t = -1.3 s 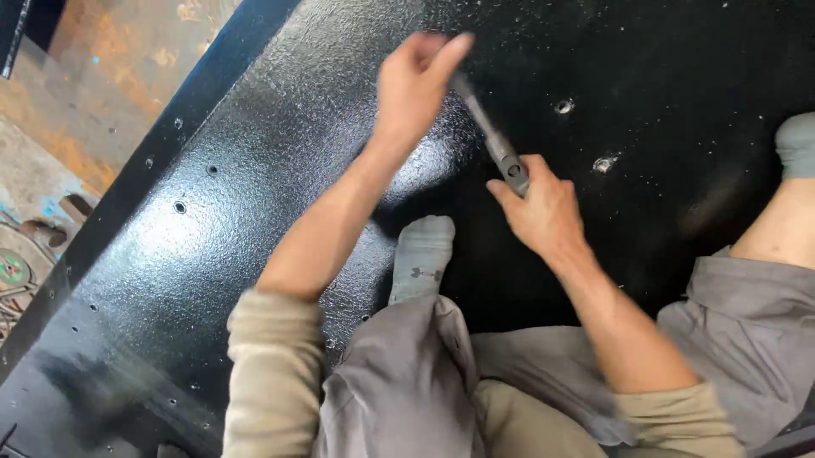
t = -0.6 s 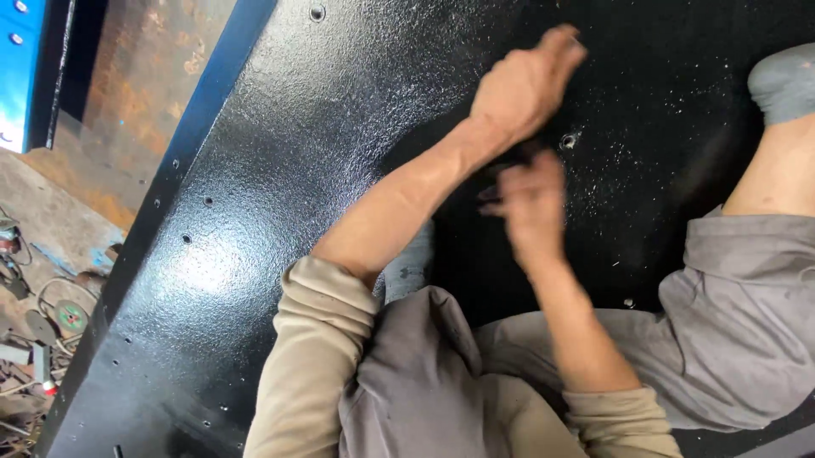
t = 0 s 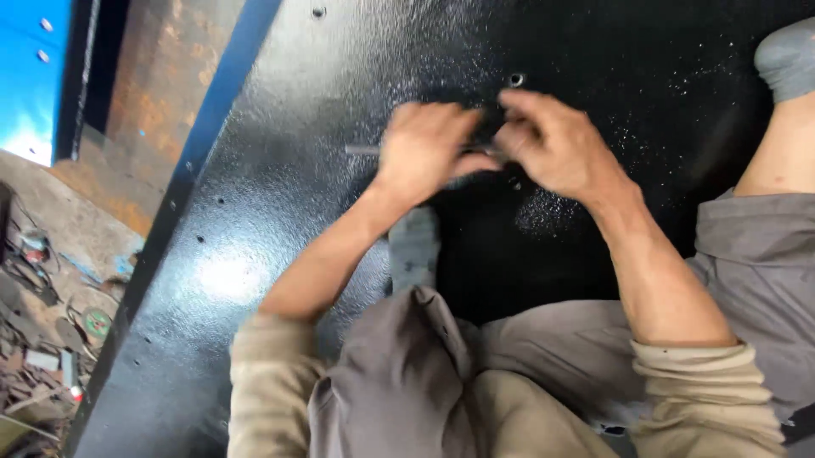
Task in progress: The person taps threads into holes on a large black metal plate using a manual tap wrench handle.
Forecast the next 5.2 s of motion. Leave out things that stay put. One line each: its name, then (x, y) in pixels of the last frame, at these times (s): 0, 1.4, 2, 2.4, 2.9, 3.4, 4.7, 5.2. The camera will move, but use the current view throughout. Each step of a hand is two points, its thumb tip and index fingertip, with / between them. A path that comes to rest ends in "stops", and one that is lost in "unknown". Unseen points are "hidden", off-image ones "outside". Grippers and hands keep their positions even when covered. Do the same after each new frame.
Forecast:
steel tap wrench with tap: (481, 150) (431, 125) (454, 115) (470, 147) (455, 150) (451, 115) (503, 137) (473, 145)
left hand: (491, 158)/(478, 119) (494, 29)/(472, 4) (446, 117)/(449, 107) (485, 164)/(497, 97) (469, 118)/(432, 92) (457, 133)/(448, 96) (521, 139)/(527, 96) (510, 81)/(497, 65)
right hand: (504, 133)/(506, 94) (396, 141)/(411, 126) (482, 103)/(488, 77) (504, 163)/(515, 172) (468, 188)/(474, 201) (520, 84)/(533, 41) (541, 135)/(549, 117) (440, 219)/(443, 214)

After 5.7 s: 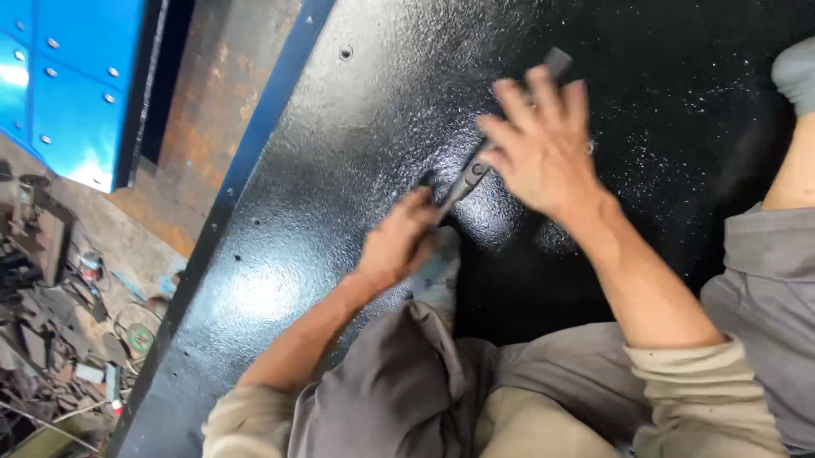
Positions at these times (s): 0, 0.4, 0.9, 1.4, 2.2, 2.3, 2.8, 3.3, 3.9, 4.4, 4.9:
steel tap wrench with tap: (476, 170) (494, 154) (487, 160) (498, 170) (486, 174) (488, 171) (519, 181) (485, 156) (502, 170) (494, 168) (496, 158)
left hand: (435, 239)/(432, 215) (591, 138)/(582, 123) (403, 147)/(395, 119) (496, 283)/(495, 268) (485, 283)/(488, 260) (430, 254)/(436, 233) (642, 210)/(624, 202) (393, 133)/(386, 116) (494, 286)/(497, 271) (403, 88)/(408, 84) (395, 105)/(440, 59)
right hand: (478, 159)/(486, 130) (450, 281)/(463, 241) (512, 202)/(531, 168) (502, 193)/(500, 163) (496, 183)/(491, 149) (518, 181)/(522, 148) (598, 228)/(598, 222) (542, 175)/(562, 128) (636, 181)/(644, 158) (530, 257)/(527, 243) (531, 252)/(527, 241)

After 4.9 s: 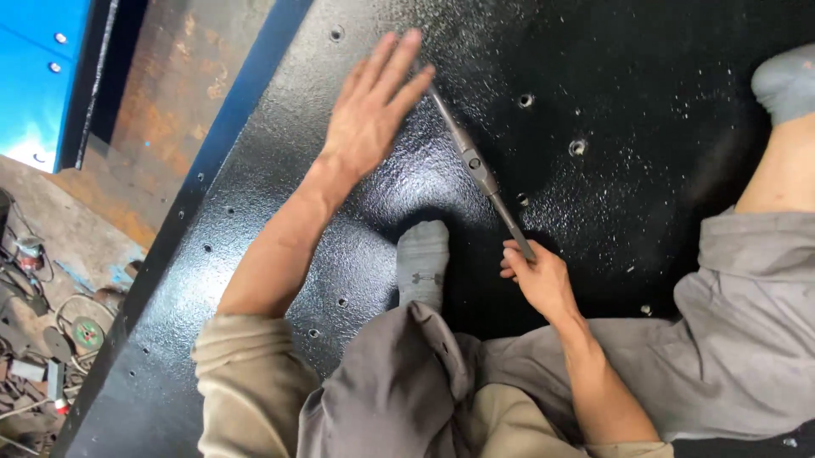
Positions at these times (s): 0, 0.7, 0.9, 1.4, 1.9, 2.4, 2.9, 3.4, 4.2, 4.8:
steel tap wrench with tap: (475, 164) (482, 141) (467, 155) (470, 159) (463, 165) (477, 163) (474, 165) (475, 169) (470, 170) (488, 165)
left hand: (378, 108)/(421, 64) (563, 136)/(563, 111) (473, 146)/(456, 130) (538, 200)/(536, 181) (499, 262)/(490, 247) (472, 193)/(460, 172) (488, 178)/(505, 137) (483, 179)/(456, 169) (478, 182)/(457, 145) (483, 207)/(470, 199)
right hand: (511, 253)/(507, 244) (515, 239)/(509, 245) (515, 237)/(511, 243) (515, 242)/(508, 252) (503, 242)/(500, 246) (487, 240)/(494, 208) (559, 216)/(532, 208) (508, 223)/(493, 213) (501, 205)/(495, 188) (494, 165)/(487, 125)

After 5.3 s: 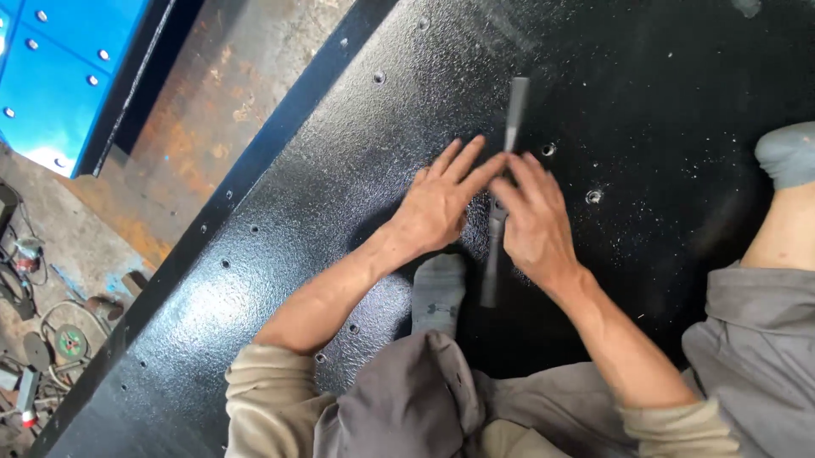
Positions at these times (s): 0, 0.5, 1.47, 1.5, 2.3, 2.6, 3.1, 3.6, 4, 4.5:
steel tap wrench with tap: (500, 197) (496, 204) (477, 190) (477, 190) (504, 217) (503, 220) (499, 233) (513, 222) (494, 236) (512, 242)
left hand: (460, 209)/(499, 158) (497, 240)/(478, 224) (476, 202)/(481, 193) (477, 201)/(482, 192) (441, 204)/(445, 194) (441, 200)/(445, 191) (439, 204)/(442, 196) (517, 310)/(525, 290) (506, 297)/(511, 301) (464, 293)/(470, 296)
right hand: (504, 212)/(494, 182) (509, 204)/(529, 165) (473, 202)/(464, 175) (474, 201)/(459, 176) (498, 225)/(505, 205) (494, 225)/(503, 207) (492, 241)/(490, 225) (485, 213)/(499, 214) (488, 220)/(482, 188) (512, 241)/(509, 236)

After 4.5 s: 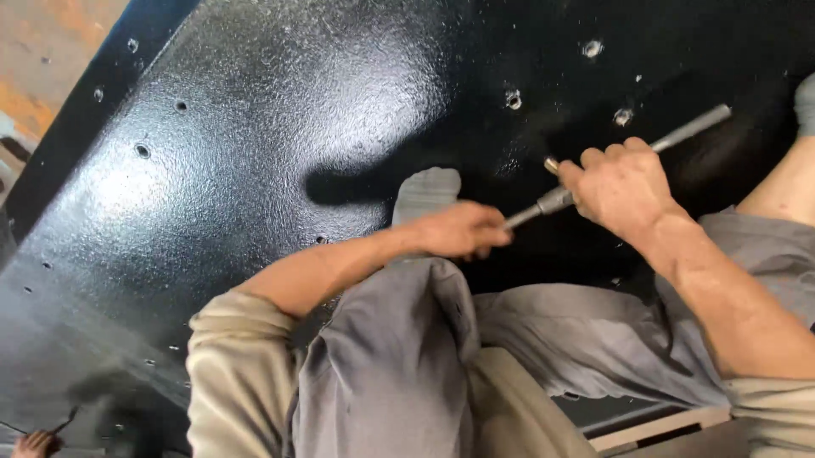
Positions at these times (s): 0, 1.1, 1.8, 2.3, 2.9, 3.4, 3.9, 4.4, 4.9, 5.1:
steel tap wrench with tap: (576, 190) (597, 179) (606, 185) (615, 192) (599, 190) (634, 198) (588, 184) (609, 215) (596, 214) (618, 209)
left hand: (505, 237)/(503, 239) (544, 238)/(546, 237) (737, 91)/(706, 68) (630, 317)/(640, 288) (720, 122)/(727, 82) (519, 268)/(529, 255) (670, 278)/(669, 256) (573, 115)/(571, 94) (529, 306)/(543, 289) (509, 197)/(514, 183)
right hand: (576, 187)/(570, 181) (650, 136)/(712, 104) (545, 232)/(537, 230) (674, 197)/(689, 163) (535, 274)/(553, 255) (683, 170)/(702, 150) (594, 290)/(592, 278) (600, 260)/(628, 245) (658, 209)/(675, 176) (646, 228)/(675, 211)

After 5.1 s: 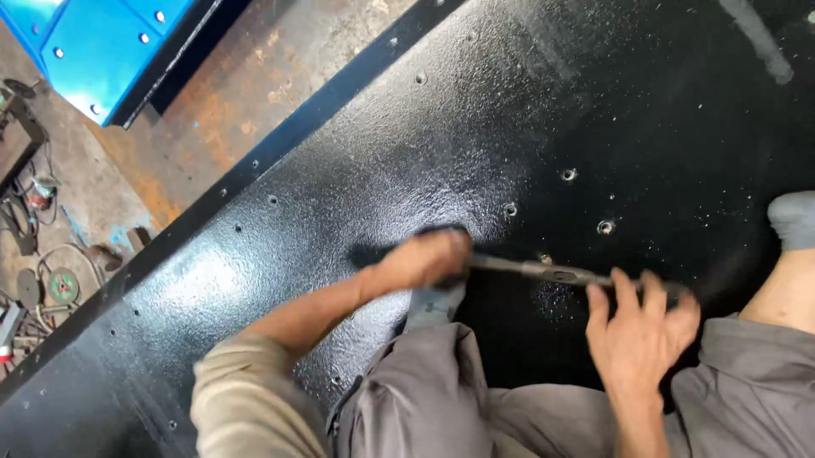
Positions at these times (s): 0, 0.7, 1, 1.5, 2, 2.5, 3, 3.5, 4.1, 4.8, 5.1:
steel tap wrench with tap: (560, 274) (543, 282) (546, 283) (535, 277) (539, 278) (510, 268) (536, 270) (536, 260) (530, 256) (537, 261) (538, 256)
left hand: (465, 266)/(470, 255) (511, 391)/(515, 362) (475, 204)/(478, 185) (631, 332)/(642, 292) (441, 289)/(466, 282) (627, 281)/(641, 249) (476, 312)/(469, 309) (502, 220)/(523, 197) (510, 236)/(527, 217) (531, 268)/(548, 252) (509, 305)/(510, 274)
right hand: (588, 291)/(614, 275) (527, 243)/(534, 225) (554, 312)/(578, 307) (496, 320)/(488, 301) (581, 264)/(597, 282) (424, 301)/(443, 285) (600, 218)/(613, 221) (491, 324)/(497, 326) (489, 320)/(501, 311) (525, 330)/(530, 319) (527, 257)/(545, 230)

